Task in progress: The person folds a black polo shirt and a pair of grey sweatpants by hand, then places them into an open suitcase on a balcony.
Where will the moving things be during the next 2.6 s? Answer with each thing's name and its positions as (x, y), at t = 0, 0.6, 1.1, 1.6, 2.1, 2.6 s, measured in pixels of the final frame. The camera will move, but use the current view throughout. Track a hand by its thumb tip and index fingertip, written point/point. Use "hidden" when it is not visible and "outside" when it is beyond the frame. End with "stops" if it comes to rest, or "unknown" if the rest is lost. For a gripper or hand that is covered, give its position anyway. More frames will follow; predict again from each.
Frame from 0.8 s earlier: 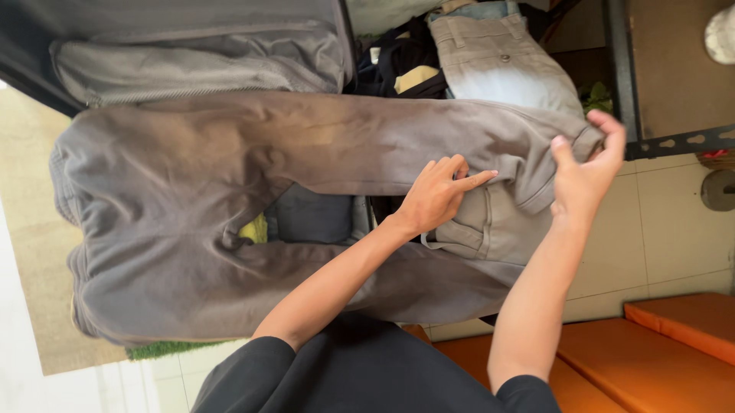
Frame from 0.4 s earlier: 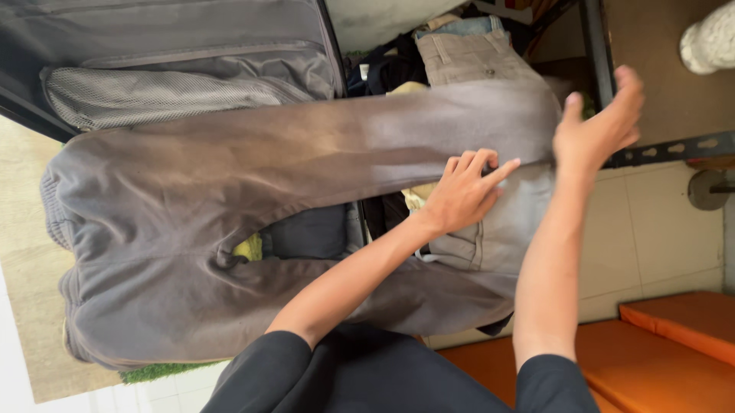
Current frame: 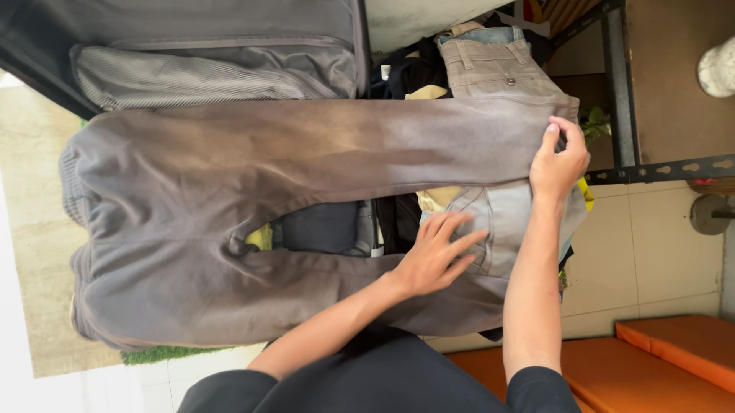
grey sweatpants: (262, 197) (268, 213) (274, 220) (293, 223) (293, 208) (279, 213)
left hand: (470, 261)/(485, 232) (444, 290)/(457, 264) (449, 288)/(456, 278) (497, 283)/(500, 268) (496, 246)/(496, 233) (478, 261)/(478, 245)
right hand: (553, 128)/(553, 121) (497, 243)/(509, 224) (533, 305)/(540, 296) (641, 297)/(644, 292) (596, 217)/(603, 219) (591, 235)/(613, 228)

